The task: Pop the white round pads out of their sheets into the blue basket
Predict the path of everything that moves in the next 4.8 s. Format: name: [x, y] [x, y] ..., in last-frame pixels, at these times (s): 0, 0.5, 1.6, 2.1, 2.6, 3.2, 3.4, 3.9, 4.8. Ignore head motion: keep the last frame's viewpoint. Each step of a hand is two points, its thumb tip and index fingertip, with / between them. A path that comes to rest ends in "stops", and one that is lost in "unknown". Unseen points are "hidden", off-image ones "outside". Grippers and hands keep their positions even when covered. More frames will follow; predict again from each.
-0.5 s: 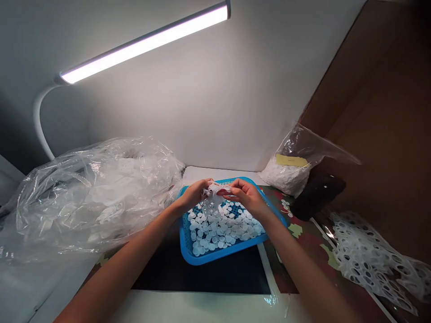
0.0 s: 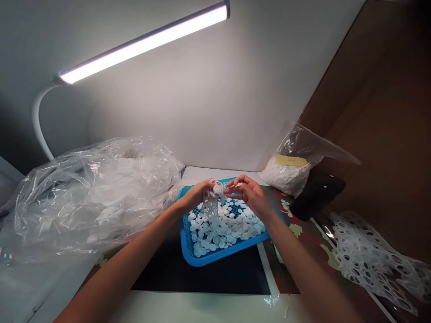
white perforated pad sheet: [214, 196] [213, 195] [214, 195] [210, 193] [214, 194] [216, 198] [216, 198] [213, 195] [206, 194]
left hand: [215, 185]/[214, 188] [220, 186]/[217, 192] [211, 188]/[215, 192] [207, 183]/[208, 187] [215, 183]/[209, 188] [222, 191]/[217, 189] [221, 191]/[216, 189] [218, 186]/[210, 184] [214, 180]/[209, 179]
right hand: [237, 186]/[235, 187] [232, 189]/[228, 189] [226, 192]/[230, 195] [232, 194]/[235, 198] [227, 190]/[234, 194] [220, 196]/[223, 199] [221, 195]/[223, 199] [224, 194]/[228, 197] [227, 192]/[232, 196]

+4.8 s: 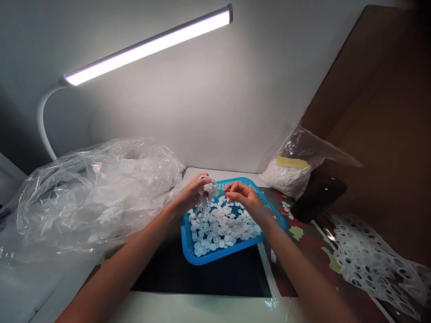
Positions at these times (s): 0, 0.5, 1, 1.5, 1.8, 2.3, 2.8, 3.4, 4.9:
white perforated pad sheet: [207, 195] [213, 194] [215, 195] [212, 197] [206, 191] [211, 198] [211, 201] [211, 203] [212, 197]
left hand: [215, 181]/[210, 180] [221, 191]/[219, 185] [216, 189]/[214, 182] [212, 185]/[210, 184] [208, 181]/[202, 185] [215, 187]/[210, 189] [218, 191]/[212, 190] [220, 190]/[214, 189] [222, 189]/[210, 187]
right hand: [228, 194]/[233, 198] [223, 194]/[226, 199] [224, 197]/[229, 201] [230, 197]/[235, 202] [232, 199]/[237, 203] [223, 192]/[227, 198] [223, 195]/[223, 202] [222, 194]/[220, 201] [226, 196]/[229, 199]

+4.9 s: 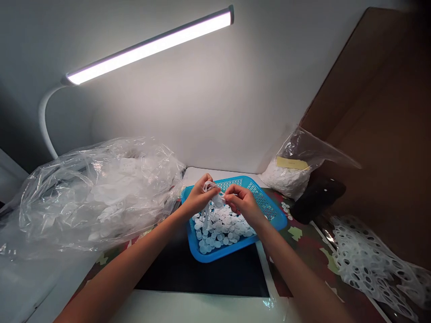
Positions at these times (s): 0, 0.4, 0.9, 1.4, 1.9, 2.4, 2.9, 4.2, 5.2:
white perforated pad sheet: [212, 196] [212, 194] [212, 191] [213, 192] [215, 194] [214, 188] [213, 187] [216, 200] [212, 194]
left hand: [222, 189]/[210, 187] [218, 188]/[208, 187] [215, 191]/[206, 188] [215, 197]/[210, 194] [220, 194]/[216, 189] [223, 184]/[218, 179] [226, 184]/[224, 179] [222, 176]/[217, 181] [224, 181]/[211, 183]
right hand: [225, 196]/[229, 199] [228, 191]/[231, 194] [229, 190]/[232, 194] [232, 188]/[234, 192] [240, 182]/[245, 185] [227, 193]/[228, 195] [222, 197]/[227, 204] [226, 197]/[230, 208] [228, 189]/[222, 184]

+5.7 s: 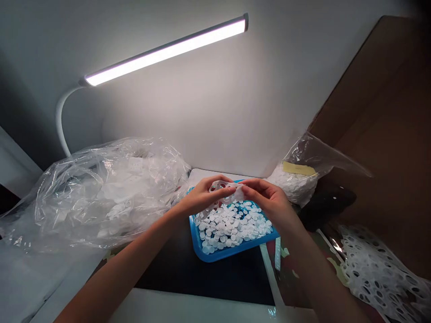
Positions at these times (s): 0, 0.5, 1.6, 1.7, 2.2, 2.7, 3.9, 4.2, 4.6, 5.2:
white perforated pad sheet: [221, 195] [228, 198] [234, 204] [235, 204] [243, 215] [241, 211] [243, 217] [243, 217] [242, 217] [244, 207]
left hand: [237, 190]/[235, 188] [239, 192]/[237, 197] [243, 201]/[238, 206] [243, 201]/[237, 206] [246, 206]/[243, 216] [244, 205]/[242, 214] [245, 209]/[245, 217] [244, 213]/[244, 219] [238, 214]/[241, 219] [244, 200]/[243, 206]
right hand: [244, 189]/[239, 187] [247, 189]/[245, 183] [245, 211]/[237, 207] [246, 210]/[239, 208] [251, 215]/[244, 219] [250, 214]/[240, 210] [253, 214]/[250, 220] [252, 217]/[250, 221] [249, 220]/[249, 223] [254, 206]/[255, 212]

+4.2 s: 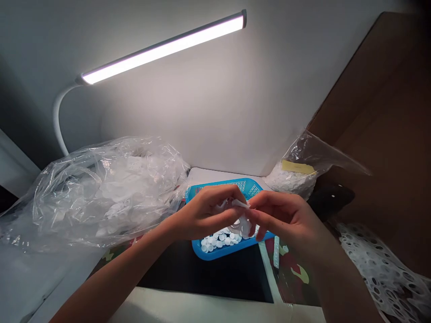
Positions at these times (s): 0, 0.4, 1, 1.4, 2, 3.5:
white perforated pad sheet: [240, 215] [240, 215] [242, 205] [242, 197] [234, 194] [226, 197]
left hand: [242, 212]/[242, 217] [236, 212]/[239, 217] [242, 198]/[241, 204] [241, 189]/[236, 197] [239, 185]/[234, 195] [233, 179]/[227, 194]
right hand: [250, 215]/[248, 219] [246, 218]/[247, 221] [251, 205]/[252, 210] [264, 190]/[266, 199] [273, 179]/[272, 182] [242, 198]/[244, 207]

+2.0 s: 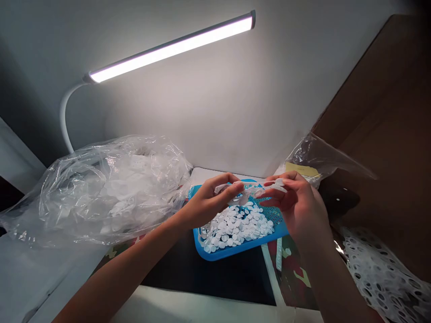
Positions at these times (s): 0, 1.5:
right hand: [279, 181]/[278, 184] [248, 199]/[250, 208]

